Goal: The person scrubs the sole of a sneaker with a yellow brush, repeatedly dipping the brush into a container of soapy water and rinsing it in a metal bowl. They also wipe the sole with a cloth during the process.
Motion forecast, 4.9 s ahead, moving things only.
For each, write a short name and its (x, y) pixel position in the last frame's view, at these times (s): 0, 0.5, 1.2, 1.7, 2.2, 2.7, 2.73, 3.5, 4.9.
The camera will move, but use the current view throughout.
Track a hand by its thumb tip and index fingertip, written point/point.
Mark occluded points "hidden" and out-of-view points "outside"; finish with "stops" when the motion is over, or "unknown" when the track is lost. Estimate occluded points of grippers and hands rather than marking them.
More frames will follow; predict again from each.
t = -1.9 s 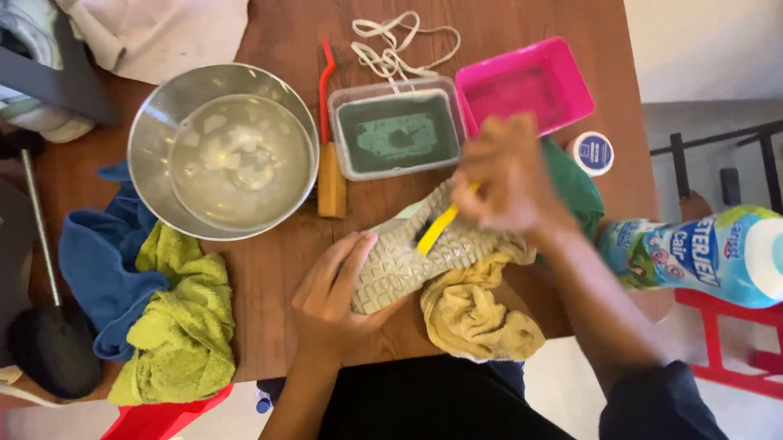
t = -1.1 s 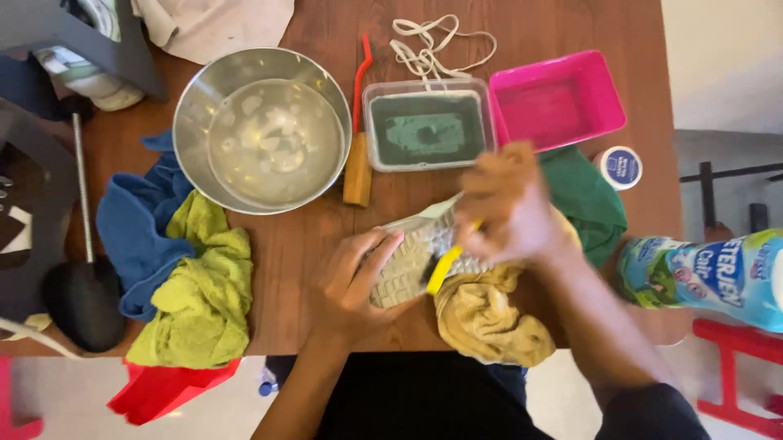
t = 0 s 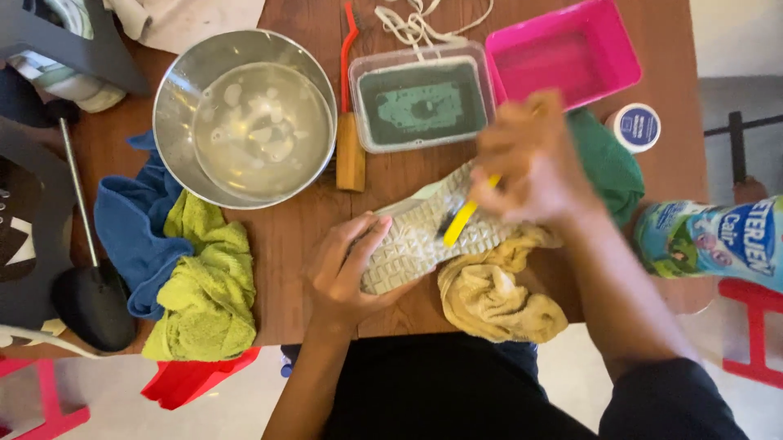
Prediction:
yellow brush: (485, 191) (496, 164) (492, 163) (451, 236) (441, 206) (403, 246) (403, 246) (492, 186) (286, 140)
sneaker with beige sole: (436, 232) (447, 229) (439, 227) (423, 233) (416, 236) (417, 227) (417, 226) (424, 226) (302, 215)
left hand: (424, 271)/(387, 223) (424, 277)/(395, 229) (422, 262)/(366, 217) (413, 276)/(352, 223) (415, 272)/(331, 234) (408, 276)/(331, 241) (409, 279)/(332, 239) (413, 281)/(348, 220) (288, 242)/(276, 192)
right hand: (466, 174)/(502, 183) (481, 149)/(509, 167) (488, 142)/(503, 169) (439, 209)/(468, 227) (417, 190)/(438, 214) (372, 221)/(420, 249) (372, 219)/(420, 249) (457, 192)/(493, 219) (311, 155)/(296, 155)

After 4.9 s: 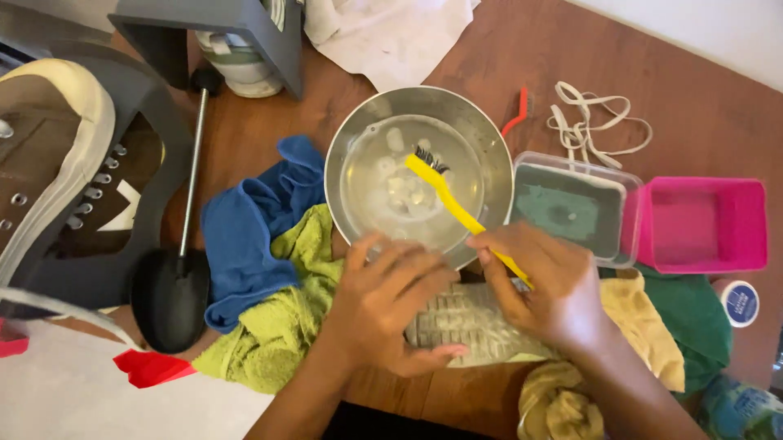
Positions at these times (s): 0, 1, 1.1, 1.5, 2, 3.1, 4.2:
yellow brush: (471, 222) (465, 241) (456, 240) (453, 232) (461, 235) (549, 255) (778, 276)
sneaker with beige sole: (489, 324) (491, 306) (491, 307) (492, 306) (493, 300) (540, 372) (654, 336)
left hand: (471, 351)/(453, 278) (450, 310)/(458, 278) (449, 311)/(458, 279) (449, 309)/(457, 278) (448, 306)/(456, 279) (505, 405)/(493, 345) (631, 370)/(676, 302)
right hand: (491, 247)/(478, 242) (457, 257)/(462, 246) (454, 260)/(459, 243) (455, 261)/(459, 238) (461, 266)/(465, 241) (566, 259)/(549, 240) (777, 272)/(779, 276)

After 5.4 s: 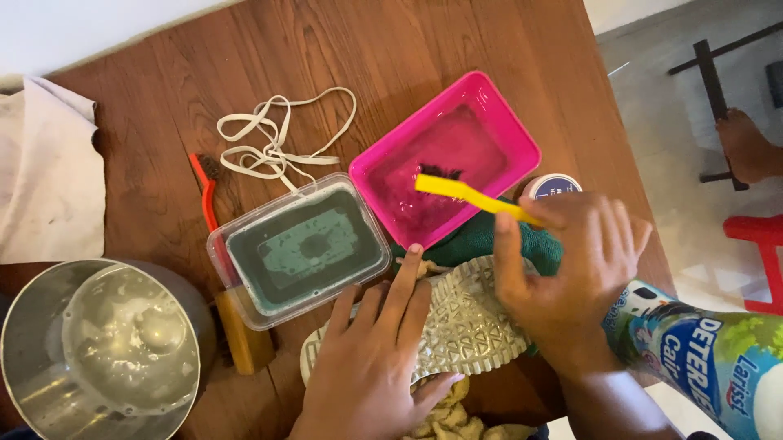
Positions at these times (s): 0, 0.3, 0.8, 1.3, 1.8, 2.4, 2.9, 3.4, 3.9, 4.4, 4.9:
yellow brush: (502, 208) (495, 202) (508, 251) (426, 364) (384, 344) (367, 346) (332, 375) (337, 370) (329, 359) outside (337, 365)
sneaker with beige sole: (422, 332) (424, 331) (423, 335) (352, 414) outside outside outside outside outside outside outside
left hand: (454, 380)/(425, 288) (455, 376)/(423, 286) (455, 377)/(399, 318) outside/(298, 423) outside outside outside outside outside outside outside
right hand: (501, 207)/(520, 212) (491, 199)/(511, 203) (517, 256)/(519, 248) (397, 344)/(446, 361) (350, 328)/(380, 341) (344, 330)/(379, 348) (301, 370)/(352, 369) (310, 351)/(351, 364) (305, 355)/(333, 372) (284, 434)/(332, 433) (315, 353)/(342, 369)

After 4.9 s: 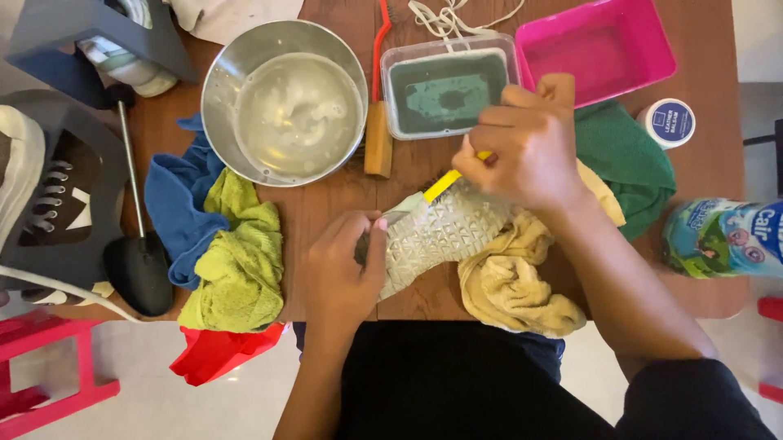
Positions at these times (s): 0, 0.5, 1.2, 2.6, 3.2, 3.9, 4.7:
yellow brush: (480, 158) (459, 198) (442, 216) (461, 208) (453, 205) (438, 206) (435, 228)
sneaker with beige sole: (434, 232) (432, 221) (431, 221) (427, 231) (418, 240) (418, 235) (405, 237)
left hand: (376, 223)/(379, 235) (378, 215)/(379, 229) (364, 221)/(379, 221) (381, 214)/(373, 241) (405, 283)/(366, 232) (397, 283)/(368, 231) (398, 280)/(363, 234)
right hand: (471, 137)/(479, 167) (454, 175)/(479, 202) (430, 194)/(455, 214) (440, 204)/(460, 224) (432, 195)/(441, 223) (412, 207)/(427, 235) (389, 230)/(417, 253)

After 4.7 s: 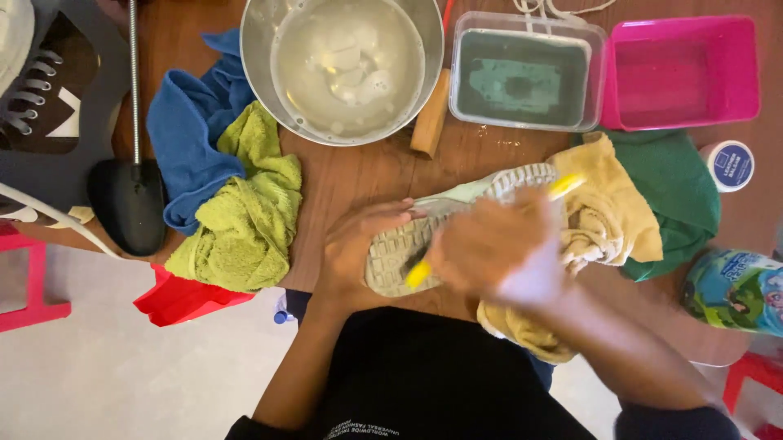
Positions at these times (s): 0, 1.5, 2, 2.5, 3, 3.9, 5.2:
yellow brush: (492, 230) (663, 161) (561, 180) (609, 153) (699, 168) (632, 212) (521, 311)
sneaker with beige sole: (455, 232) (506, 227) (503, 223) (500, 223) (499, 225) (490, 236) (484, 240)
left hand: (437, 277)/(409, 220) (490, 302)/(460, 199) (466, 268)/(469, 191) (467, 264)/(465, 201) (465, 273)/(458, 208) (459, 239)/(466, 213) (452, 217)/(448, 219)
right hand: (440, 221)/(463, 252) (638, 127)/(651, 183) (524, 162)/(536, 197) (572, 142)/(570, 184) (660, 145)/(652, 194) (589, 230)/(619, 204) (491, 337)/(487, 300)

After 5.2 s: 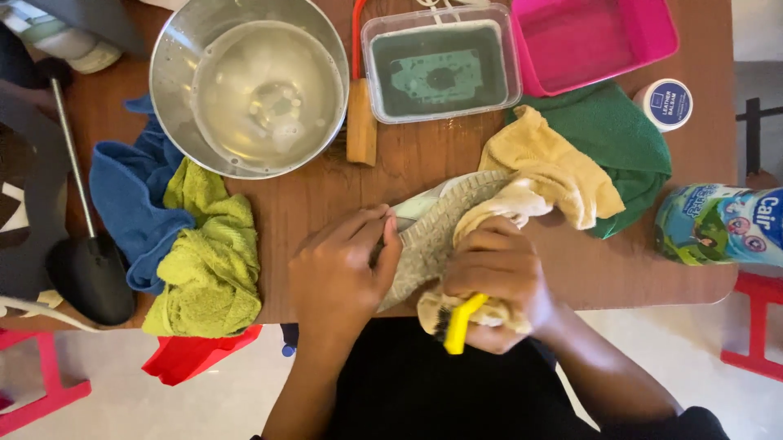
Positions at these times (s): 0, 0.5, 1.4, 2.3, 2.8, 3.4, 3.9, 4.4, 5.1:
yellow brush: (477, 299) (471, 253) (492, 225) (465, 307) (448, 307) (463, 276) (458, 286) (572, 235) (552, 199)
sneaker with beige sole: (431, 237) (434, 233) (430, 239) (425, 239) (422, 239) (437, 236) (442, 235) (436, 257) (421, 267)
pale yellow cloth: (520, 210) (527, 201) (530, 194) (518, 206) (518, 208) (531, 206) (529, 206) (543, 209) (514, 247)
left hand: (393, 222)/(393, 224) (390, 223)/(391, 225) (388, 222)/(388, 227) (372, 222)/(386, 226) (372, 225)/(387, 217) (395, 229)/(391, 223) (405, 236)/(392, 227) (416, 264)/(386, 237) (412, 261)/(400, 250)
right hand: (449, 332)/(445, 295) (425, 274)/(430, 242) (464, 246)/(457, 219) (434, 322)/(443, 329) (406, 313)/(407, 313) (430, 279)/(438, 261) (421, 285)/(426, 278) (548, 231)/(577, 231) (511, 193)/(529, 186)

